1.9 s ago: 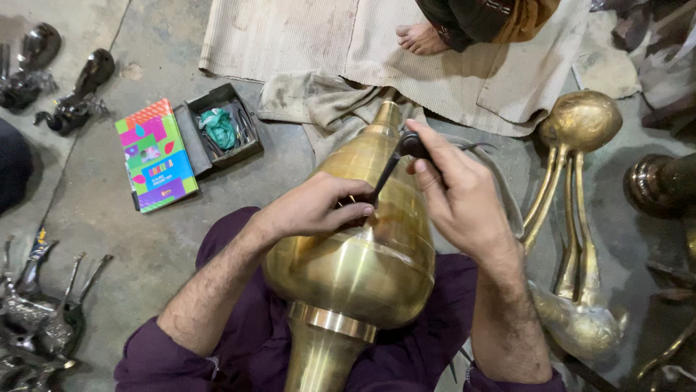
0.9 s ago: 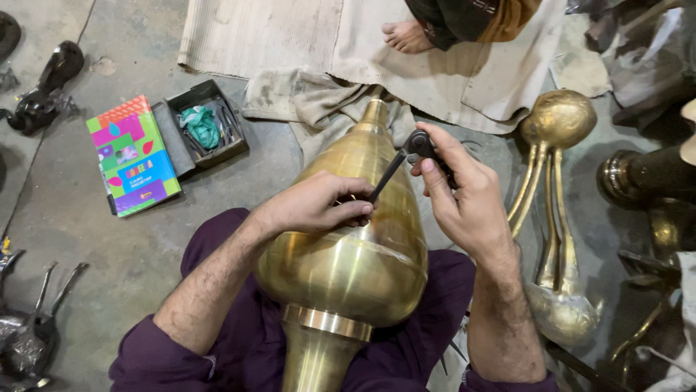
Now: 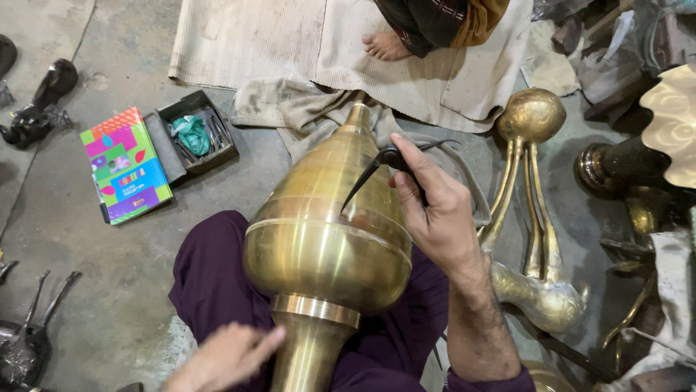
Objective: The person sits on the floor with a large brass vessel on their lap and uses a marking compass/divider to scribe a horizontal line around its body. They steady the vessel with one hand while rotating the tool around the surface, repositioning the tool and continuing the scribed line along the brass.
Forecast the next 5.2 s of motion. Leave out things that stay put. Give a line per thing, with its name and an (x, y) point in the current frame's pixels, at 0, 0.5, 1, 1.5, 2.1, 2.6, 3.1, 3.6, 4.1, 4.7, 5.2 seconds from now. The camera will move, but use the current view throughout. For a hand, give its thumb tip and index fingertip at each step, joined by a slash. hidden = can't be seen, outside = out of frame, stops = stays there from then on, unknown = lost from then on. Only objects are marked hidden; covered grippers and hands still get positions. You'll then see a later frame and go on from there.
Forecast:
large brass vessel: (329, 229) (326, 227) (325, 224) (325, 210) (344, 212) (350, 218) (344, 222) (339, 229) (333, 232) stops
black metal divider compass: (386, 159) (385, 167) (319, 152) (347, 166) (365, 164) (359, 153) (355, 153) (355, 154) (333, 158) (345, 161) (367, 159)
left hand: (284, 334)/(262, 347) (319, 366)/(324, 320) (305, 373)/(306, 350) (309, 202)/(316, 181) (316, 198)/(323, 182) (315, 197)/(318, 178) (314, 197)/(315, 178) (317, 198)/(318, 181) (311, 198)/(313, 181) (319, 196)/(319, 181) (320, 200)/(325, 180)
right hand: (395, 176)/(397, 137) (394, 188)/(396, 150) (337, 174)/(327, 130) (356, 182)/(357, 142) (389, 189)/(380, 156) (395, 190)/(387, 157) (396, 194)/(388, 162) (394, 196)/(387, 168) (433, 189)/(432, 171) (438, 199)/(436, 193) (384, 179)/(377, 145)

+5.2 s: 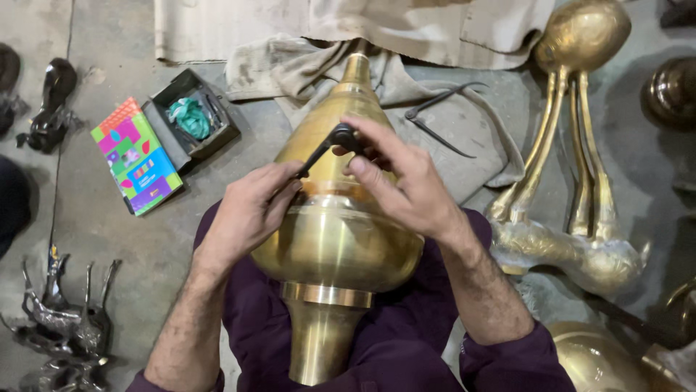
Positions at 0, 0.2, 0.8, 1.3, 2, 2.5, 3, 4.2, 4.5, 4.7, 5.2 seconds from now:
large brass vessel: (337, 212) (337, 212) (336, 211) (335, 210) (336, 210) (339, 207) (332, 211) (327, 202) (334, 209) (337, 210) (338, 233)
black metal divider compass: (339, 137) (340, 133) (338, 135) (341, 138) (298, 132) (229, 114) (235, 108) (377, 211) (521, 209) (525, 195) (485, 157)
left hand: (296, 189)/(300, 166) (294, 188)/(299, 165) (293, 190)/(298, 168) (293, 190)/(300, 167) (279, 188)/(285, 167) (225, 184)/(227, 168) (226, 190)/(228, 175) (310, 251)/(317, 227) (297, 248)/(295, 223) (327, 235)/(327, 215) (415, 198)/(415, 184)
right hand: (354, 164)/(345, 121) (330, 145)/(318, 126) (322, 144)/(320, 141) (324, 147)/(321, 142) (273, 144)/(279, 130) (222, 130)/(207, 102) (230, 121)/(219, 89) (382, 219)/(375, 183) (524, 214)/(538, 189) (523, 196)/(538, 171) (478, 162)/(492, 139)

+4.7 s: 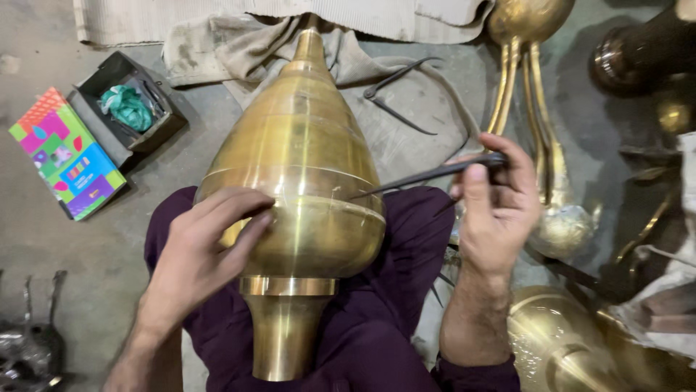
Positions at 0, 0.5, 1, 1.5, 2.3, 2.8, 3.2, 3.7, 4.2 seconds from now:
large brass vessel: (294, 196) (315, 202) (313, 195) (310, 184) (306, 183) (304, 186) (290, 193) (262, 191) (246, 186)
black metal divider compass: (473, 164) (433, 128) (425, 116) (426, 107) (425, 109) (424, 114) (424, 145) (334, 134) (299, 132)
left hand: (270, 222)/(267, 200) (365, 176)/(364, 162) (355, 170)/(359, 159) (354, 167)/(361, 156) (353, 168)/(361, 159) (353, 172)/(361, 161) (349, 174)/(363, 171) (328, 178)/(349, 184) (310, 179)/(327, 180)
right hand: (472, 166)/(485, 138) (425, 133)/(438, 107) (417, 120)/(427, 95) (417, 113)/(425, 89) (416, 114)/(426, 89) (416, 118)/(426, 94) (427, 153)/(409, 118) (306, 124)/(312, 109) (265, 116)/(273, 110)

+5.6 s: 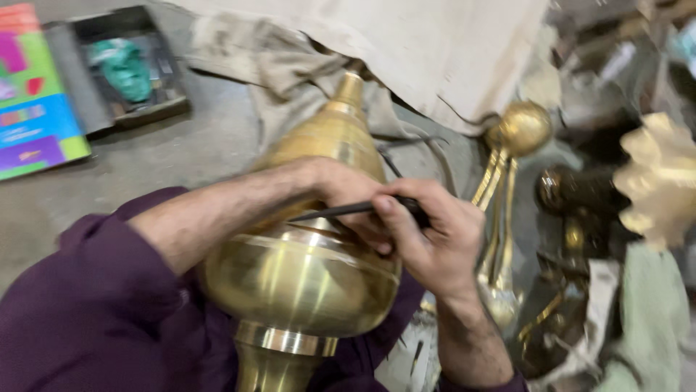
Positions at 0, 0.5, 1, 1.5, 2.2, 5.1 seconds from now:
large brass vessel: (307, 240) (331, 244) (319, 242) (310, 243) (302, 247) outside
black metal divider compass: (386, 206) (387, 209) (389, 207) (380, 208) (379, 208) (506, 282)
left hand: (382, 251)/(384, 252) (383, 249)/(381, 245) (383, 255)/(386, 252) (384, 260)/(391, 257) (382, 262)/(389, 258) outside
right hand: (381, 196)/(389, 187) (396, 205)/(404, 194) (388, 200)/(395, 193) (377, 204)/(385, 195) (373, 204)/(382, 193) (502, 284)/(498, 275)

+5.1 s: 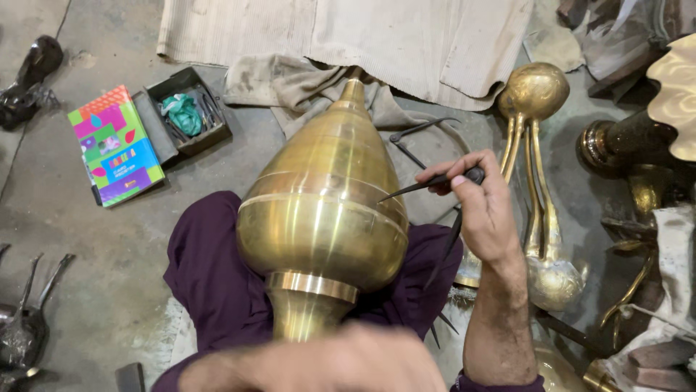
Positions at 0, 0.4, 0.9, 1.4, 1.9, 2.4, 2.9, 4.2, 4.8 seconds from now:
large brass vessel: (324, 209) (347, 189) (389, 193) (395, 201) (398, 203) (395, 203) (393, 203) (400, 185) (334, 201)
black metal divider compass: (462, 177) (464, 181) (473, 177) (471, 195) (472, 198) (472, 200) (477, 202) (471, 175) (473, 185)
left hand: outside/(415, 363) (404, 210)/(406, 178) (412, 196)/(416, 184) (407, 203)/(413, 191) (405, 202)/(415, 191) (398, 203)/(413, 191) (395, 203)/(416, 191) (311, 196)/(308, 189) (313, 334)/(273, 298)
right hand: (460, 180)/(454, 173) (447, 174)/(431, 185) (466, 169)/(453, 172) (468, 193)/(455, 195) (472, 197)/(453, 197) (472, 202)/(449, 194) (479, 206)/(449, 199) (449, 183)/(431, 184) (447, 185)/(436, 191)

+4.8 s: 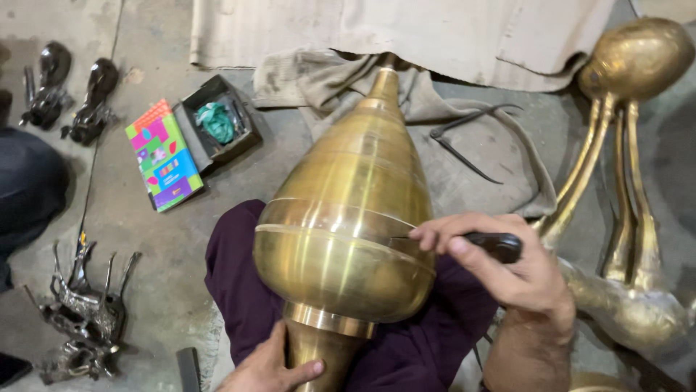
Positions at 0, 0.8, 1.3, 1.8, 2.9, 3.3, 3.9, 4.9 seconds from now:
large brass vessel: (348, 223) (340, 223) (340, 224) (341, 225) (339, 218) (341, 217) (372, 195) (385, 196)
black metal divider compass: (489, 244) (482, 232) (478, 230) (444, 221) (530, 196) (527, 192) (552, 176) (574, 192)
left hand: (321, 365)/(291, 315) (317, 361)/(316, 317) (316, 362)/(320, 324) (313, 361)/(324, 323) (328, 353)/(348, 339) (331, 359)/(348, 347) (324, 295)/(310, 222) (321, 293)/(306, 216)
right hand: (454, 243)/(441, 247) (446, 231)/(432, 240) (443, 231)/(430, 238) (414, 228)/(394, 225) (541, 187)/(495, 189) (522, 184)/(478, 192) (545, 168)/(514, 171) (588, 186)/(549, 188)

